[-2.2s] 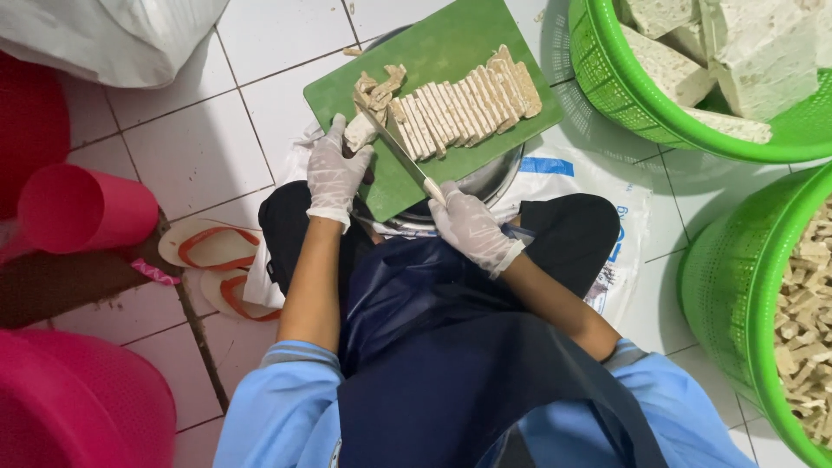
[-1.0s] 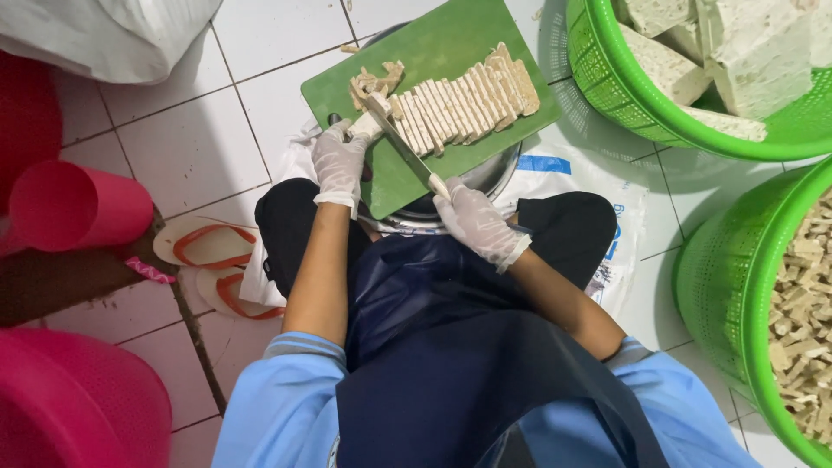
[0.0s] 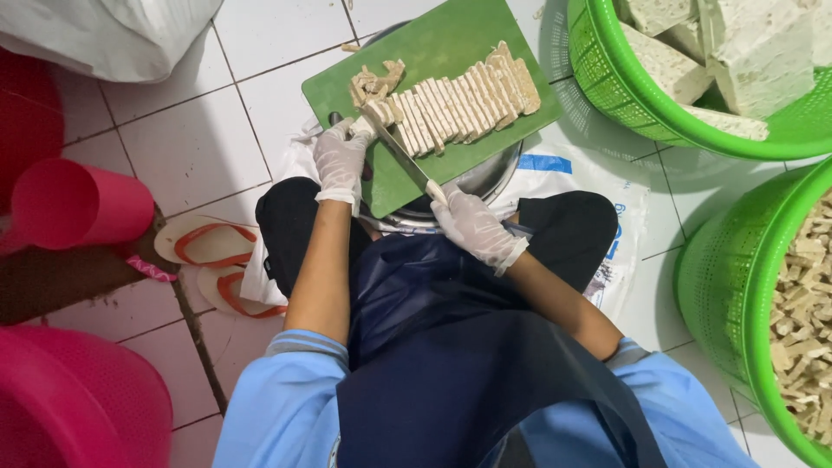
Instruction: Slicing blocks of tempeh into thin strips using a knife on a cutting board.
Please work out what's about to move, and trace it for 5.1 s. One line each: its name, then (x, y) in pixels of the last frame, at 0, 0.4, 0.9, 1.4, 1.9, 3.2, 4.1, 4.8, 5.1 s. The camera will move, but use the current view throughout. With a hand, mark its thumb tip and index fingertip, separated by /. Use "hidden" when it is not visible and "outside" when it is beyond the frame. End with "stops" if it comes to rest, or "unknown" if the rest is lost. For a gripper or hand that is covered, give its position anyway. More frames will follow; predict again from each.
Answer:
knife with white handle: (407, 161) (403, 166) (411, 159) (409, 160) (411, 163) (410, 169) (416, 136) (427, 125) (425, 118)
left hand: (368, 129)/(351, 121) (369, 129)/(352, 119) (370, 129)/(358, 117) (367, 127)/(356, 117) (368, 128)/(356, 119) (369, 127)/(360, 117) (378, 128)/(341, 95) (376, 131)/(339, 92) (363, 102)/(342, 67)
right hand: (430, 202)/(438, 201) (423, 203)/(431, 206) (435, 200)/(442, 198) (431, 206)/(440, 207) (433, 202)/(441, 202) (429, 208)/(438, 210) (446, 181)/(444, 190) (441, 180)/(448, 176) (449, 169)/(454, 162)

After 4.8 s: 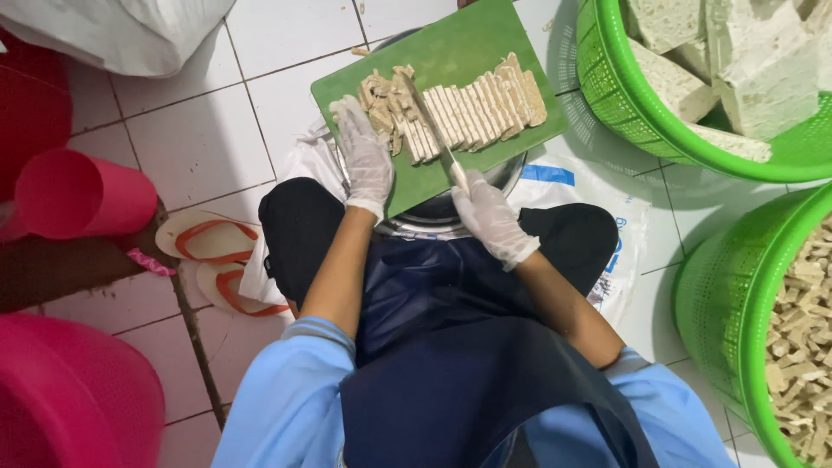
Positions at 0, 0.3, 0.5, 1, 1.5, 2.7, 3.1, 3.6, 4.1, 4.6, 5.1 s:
knife with white handle: (437, 134) (436, 126) (461, 140) (473, 197) (469, 201) (474, 177) (447, 194) (409, 160) (441, 175) (451, 183) (445, 196)
stack of tempeh slices: (416, 140) (416, 140) (416, 140) (416, 130) (415, 130) (408, 150) (311, 134) (338, 168) (382, 171) (391, 168) (390, 180)
left hand: (385, 136)/(351, 97) (374, 107)/(354, 72) (369, 105)/(345, 73) (410, 154)/(392, 122) (429, 158)/(397, 119) (388, 163)/(382, 139) (294, 159)/(293, 121) (325, 193)/(319, 156) (372, 202)/(365, 154) (375, 178)/(378, 155) (386, 205)/(362, 150)
right hand: (448, 189)/(455, 185) (457, 178)/(462, 171) (479, 195)/(478, 187) (490, 248)/(492, 245) (489, 257)/(492, 266) (499, 231)/(499, 231) (480, 226)/(480, 220) (443, 196)/(446, 191) (469, 218)/(470, 214) (473, 233)/(480, 222) (465, 247)/(471, 233)

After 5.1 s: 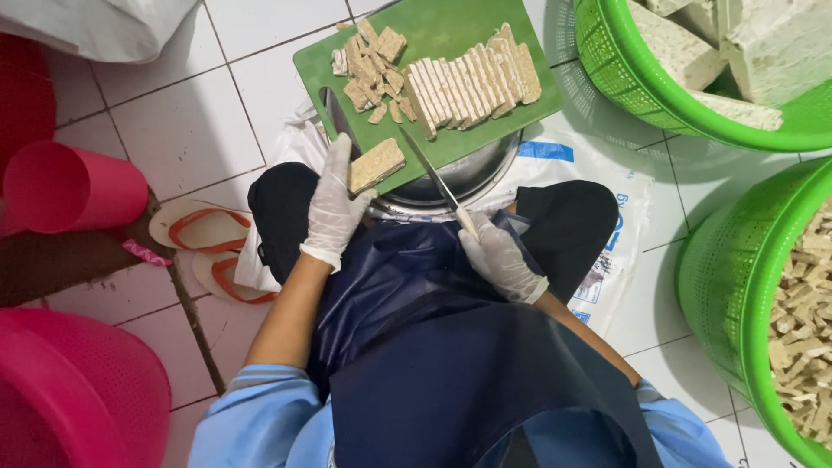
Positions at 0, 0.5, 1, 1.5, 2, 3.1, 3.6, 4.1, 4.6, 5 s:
knife with white handle: (437, 179) (430, 192) (431, 180) (427, 180) (422, 178) (425, 171) (421, 175) (427, 167) (426, 169) (430, 159)
stack of tempeh slices: (376, 165) (379, 162) (380, 154) (380, 154) (380, 152) (383, 146) stops
left hand: (375, 191)/(347, 133) (375, 186)/(361, 138) (379, 179)/(366, 129) (378, 178)/(369, 132) (379, 175)/(370, 132) (384, 167)/(371, 124) (382, 167)/(369, 124) (386, 165)/(359, 108) (388, 160)/(363, 106) (384, 163)/(361, 123)
right hand: (458, 231)/(465, 217) (445, 237)/(449, 228) (450, 226)/(455, 212) (439, 221)/(445, 206) (440, 223)/(453, 219) (445, 218)/(460, 221) (441, 223)/(453, 219) (450, 218)/(457, 208) (441, 213)/(454, 216) (453, 211)/(457, 203)

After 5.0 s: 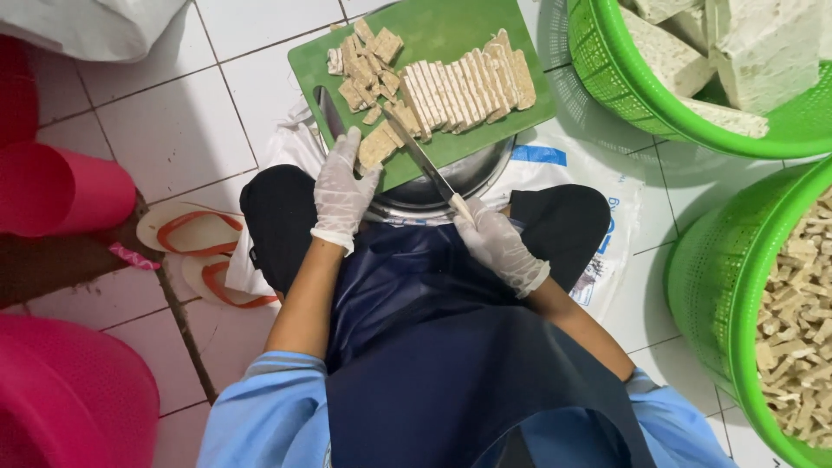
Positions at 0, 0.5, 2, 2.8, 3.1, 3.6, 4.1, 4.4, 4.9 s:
knife with white handle: (426, 164) (430, 170) (418, 177) (415, 176) (412, 177) (410, 175) (413, 169) (408, 178) (412, 177)
left hand: (380, 168)/(356, 127) (375, 168)/(357, 129) (378, 167)/(361, 128) (376, 163)/(356, 127) (376, 162)/(353, 123) (377, 160)/(354, 121) (379, 161)/(336, 118) (363, 155)/(348, 142) (371, 149)/(356, 137)
right hand: (449, 216)/(453, 208) (456, 219)/(460, 212) (441, 214)/(448, 218) (441, 227)/(450, 221) (432, 219)/(440, 217) (437, 223)/(448, 220) (439, 217)/(451, 217) (436, 224)/(447, 221) (437, 217)/(445, 216)

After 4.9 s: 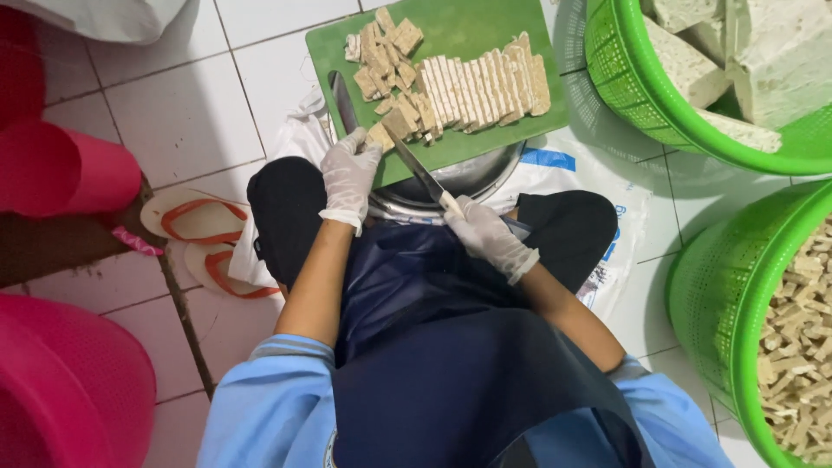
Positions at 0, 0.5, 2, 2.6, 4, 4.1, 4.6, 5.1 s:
knife with white handle: (421, 173) (420, 169) (418, 173) (413, 173) (469, 185) (463, 184) (508, 188) (497, 181)
left hand: (382, 142)/(367, 130) (385, 137)/(370, 126) (376, 135)/(371, 124) (379, 135)/(375, 128) (408, 145)/(399, 118) (420, 142)/(414, 102) (439, 133)/(443, 105) (410, 115)/(419, 91)
right hand: (445, 214)/(452, 214) (445, 221)/(455, 218) (442, 224)/(448, 216) (432, 220)/(443, 225) (498, 230)/(497, 230) (495, 226)/(500, 227) (536, 234)/(541, 244) (518, 232)/(528, 245)

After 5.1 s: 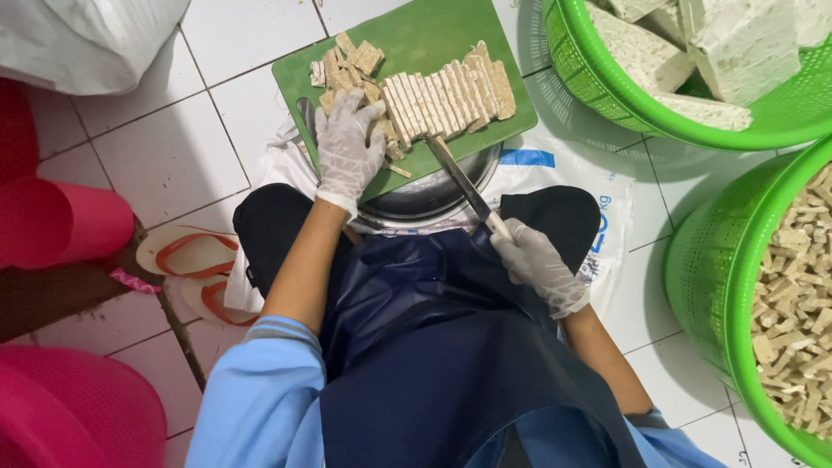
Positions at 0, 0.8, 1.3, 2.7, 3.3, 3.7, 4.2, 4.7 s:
knife with white handle: (468, 189) (460, 186) (446, 219) (403, 174) (412, 189) (414, 190) (421, 202) (421, 201)
stack of tempeh slices: (403, 108) (397, 94) (401, 80) (320, 178) (336, 183) (360, 170) (363, 187) (366, 185)
left hand: (378, 133)/(384, 109) (420, 100)/(366, 83) (402, 84)/(367, 73) (324, 171)/(317, 161) (341, 181)/(327, 162) (359, 188)/(352, 146) (362, 209)/(347, 160) (368, 210)/(347, 159)
right hand: (495, 236)/(506, 248) (489, 237)/(490, 230) (480, 251)/(482, 236) (439, 214)/(441, 207) (443, 224)/(446, 220) (442, 228)/(446, 222) (442, 242)/(450, 232) (442, 241)/(450, 228)

